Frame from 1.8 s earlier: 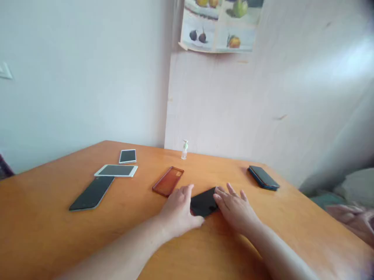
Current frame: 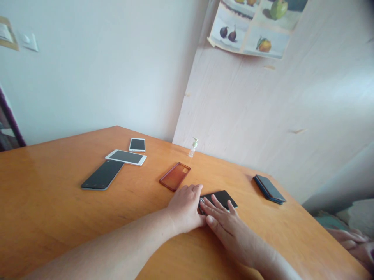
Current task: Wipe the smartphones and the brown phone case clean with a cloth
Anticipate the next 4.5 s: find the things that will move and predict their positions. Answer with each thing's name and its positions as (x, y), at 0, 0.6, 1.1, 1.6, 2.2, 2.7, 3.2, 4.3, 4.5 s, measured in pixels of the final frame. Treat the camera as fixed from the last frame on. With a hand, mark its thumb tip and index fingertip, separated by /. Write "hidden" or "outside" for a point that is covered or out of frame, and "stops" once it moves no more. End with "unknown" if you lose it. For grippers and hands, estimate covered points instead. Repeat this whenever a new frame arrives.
black smartphone: (219, 200) (213, 202) (216, 202) (216, 202) (215, 202) (213, 202) (211, 202) (216, 199) (211, 202)
small grey cleaning cloth: (202, 201) (215, 202) (225, 202) (227, 204) (224, 203) (220, 198) (217, 194) (206, 194) (216, 191)
right hand: (210, 218)/(202, 203) (220, 219)/(214, 203) (228, 216)/(222, 204) (228, 217)/(223, 205) (225, 214)/(219, 205) (222, 207)/(216, 201) (219, 203)/(213, 196) (211, 207)/(204, 196) (219, 200)/(214, 192)

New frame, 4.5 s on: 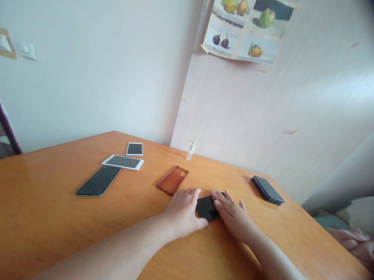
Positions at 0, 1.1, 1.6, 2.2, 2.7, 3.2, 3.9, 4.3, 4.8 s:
black smartphone: (209, 206) (214, 207) (221, 208) (242, 198) (244, 195) (242, 194) (236, 194) stops
brown translucent phone case: (173, 180) (173, 180) (173, 180) (179, 175) (202, 196) (205, 202) (208, 210) (206, 213) (203, 212)
small grey cleaning cloth: (214, 194) (227, 204) (206, 220) (219, 211) (227, 204) (227, 203) (226, 200) (230, 193) (213, 196)
left hand: (204, 222)/(202, 196) (207, 227)/(202, 203) (192, 202)/(198, 198) (176, 189)/(177, 186) (194, 209)/(198, 202) (200, 218)/(199, 194) (206, 205)/(196, 187) (208, 200)/(196, 190) (206, 246)/(200, 197)
right hand: (217, 203)/(213, 195) (231, 208)/(223, 206) (205, 230)/(201, 215) (223, 212)/(222, 207) (222, 204)/(219, 201) (233, 204)/(229, 200) (223, 201)/(221, 201) (226, 194)/(224, 195) (217, 194)/(219, 189)

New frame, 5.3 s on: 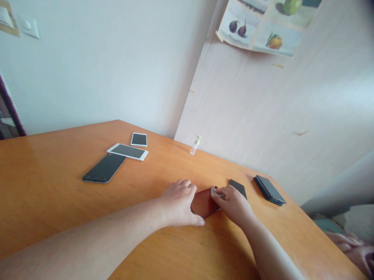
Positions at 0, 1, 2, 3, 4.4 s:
brown translucent phone case: (205, 202) (200, 207) (200, 208) (202, 205) (212, 177)
small grey cleaning cloth: (217, 191) (200, 198) (203, 199) (208, 200) (240, 181)
left hand: (203, 224)/(196, 200) (203, 225)/(194, 203) (202, 225)/(197, 198) (203, 226)/(196, 198) (195, 178)/(193, 185)
right hand: (215, 194)/(215, 198) (203, 200)/(201, 204) (206, 201)/(203, 205) (212, 204)/(210, 208) (245, 182)/(244, 180)

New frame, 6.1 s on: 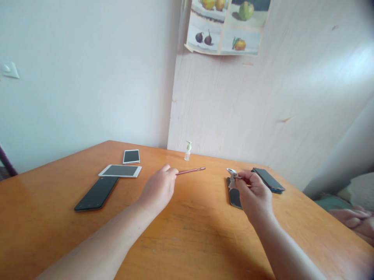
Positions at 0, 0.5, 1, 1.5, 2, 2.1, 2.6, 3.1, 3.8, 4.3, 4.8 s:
brown translucent phone case: (189, 171) (197, 182) (205, 204) (203, 208) (200, 210) (200, 210) (213, 198) (203, 209) (206, 208) (210, 202) (210, 202)
small grey cleaning cloth: (233, 178) (233, 181) (227, 188) (209, 198) (206, 201) (206, 201) (194, 213) (210, 198) (218, 194) (194, 207) (192, 211)
left hand: (175, 178)/(178, 180) (183, 189)/(186, 192) (200, 221)/(197, 222) (203, 229)/(197, 199) (204, 232)/(190, 206) (204, 231)/(189, 206) (203, 227)/(191, 207) (204, 231)/(191, 207) stops
right hand: (237, 178)/(237, 176) (236, 177)/(236, 180) (229, 184)/(228, 182) (212, 196)/(207, 198) (209, 200)/(210, 202) (208, 200)/(209, 203) (195, 210)/(192, 209) (213, 195)/(213, 199) (222, 193)/(221, 195) (199, 210)/(197, 218) (199, 216)/(197, 218)

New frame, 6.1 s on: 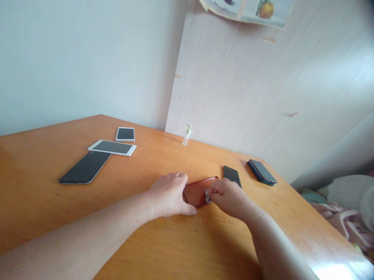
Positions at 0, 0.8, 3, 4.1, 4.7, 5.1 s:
brown translucent phone case: (200, 192) (197, 194) (198, 182) (196, 185) stops
small grey cleaning cloth: hidden (205, 189) hidden (203, 182) (208, 175) (205, 174)
left hand: (195, 212)/(185, 189) (193, 212)/(185, 191) (183, 171)/(182, 177) (188, 201)/(186, 182) stops

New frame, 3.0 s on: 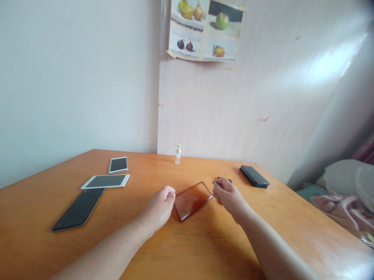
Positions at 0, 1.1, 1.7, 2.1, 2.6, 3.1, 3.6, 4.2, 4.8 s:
brown translucent phone case: (192, 201) (191, 204) (190, 204) (189, 205) (191, 208) (188, 209) (190, 209) (195, 203) (195, 206)
small grey cleaning cloth: hidden (199, 200) (203, 191) (199, 192) (201, 187) (193, 192) (198, 195) (194, 207) (197, 207)
left hand: (176, 193)/(177, 198) (186, 223)/(182, 203) (187, 224)/(182, 205) (187, 224)/(183, 203) (189, 228)/(185, 201) (192, 229)/(182, 185) (192, 231)/(184, 190) (193, 229)/(184, 207) (193, 234)/(186, 209)

